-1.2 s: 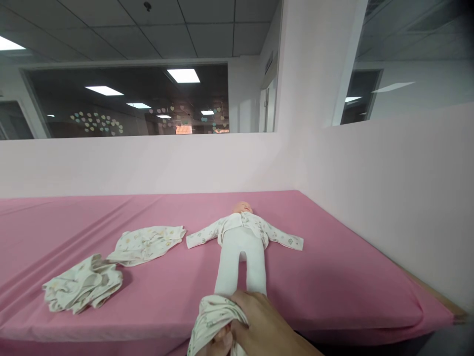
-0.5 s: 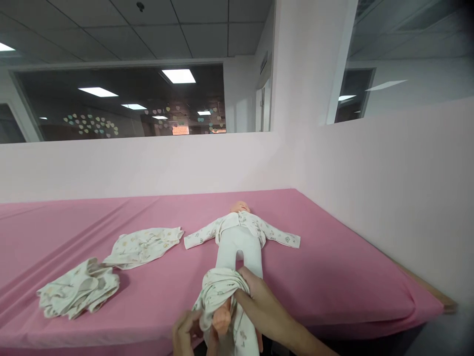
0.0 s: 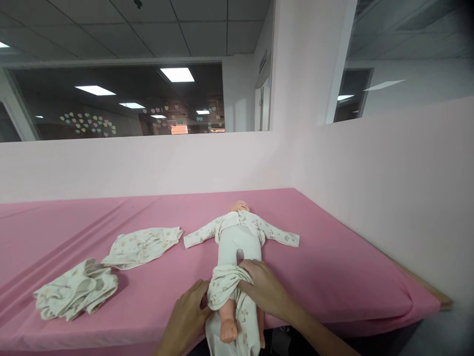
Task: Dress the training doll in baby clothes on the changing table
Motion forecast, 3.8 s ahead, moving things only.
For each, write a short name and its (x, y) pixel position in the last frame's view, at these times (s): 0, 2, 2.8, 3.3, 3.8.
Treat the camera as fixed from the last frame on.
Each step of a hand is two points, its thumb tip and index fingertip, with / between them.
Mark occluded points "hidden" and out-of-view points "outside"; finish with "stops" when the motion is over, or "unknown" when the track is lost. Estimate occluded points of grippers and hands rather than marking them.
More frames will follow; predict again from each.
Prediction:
white patterned baby pants: (231, 295) (236, 294) (253, 282) (264, 287) (262, 282)
left hand: (212, 298)/(212, 303) (234, 324)/(209, 288) unknown

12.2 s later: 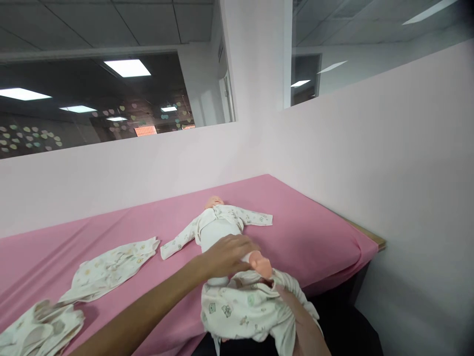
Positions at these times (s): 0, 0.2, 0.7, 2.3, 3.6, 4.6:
white patterned baby pants: (252, 307) (256, 309) (251, 304) (241, 285) (227, 279) (226, 264)
left hand: (250, 263)/(260, 252) (252, 279)/(254, 275) (244, 276)/(259, 281) (238, 267)/(241, 271) (212, 246)/(211, 244) (196, 227)/(195, 241)
right hand: (274, 285)/(266, 283) (278, 277)/(270, 275) (262, 272)/(256, 267) (274, 296)/(264, 280) (217, 242)/(217, 243) (235, 220)/(243, 229)

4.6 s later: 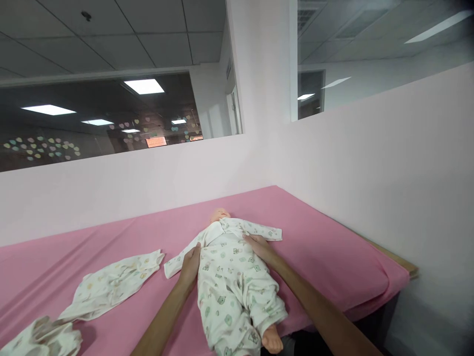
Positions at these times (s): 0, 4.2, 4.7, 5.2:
white patterned baby pants: (236, 285) (230, 288) (229, 291) (229, 293)
baby training doll in white top: (229, 247) (225, 251) (223, 254) (222, 256)
right hand: (245, 235)/(253, 246) (243, 249)/(241, 249) (246, 243)/(242, 243) (216, 241)/(216, 242)

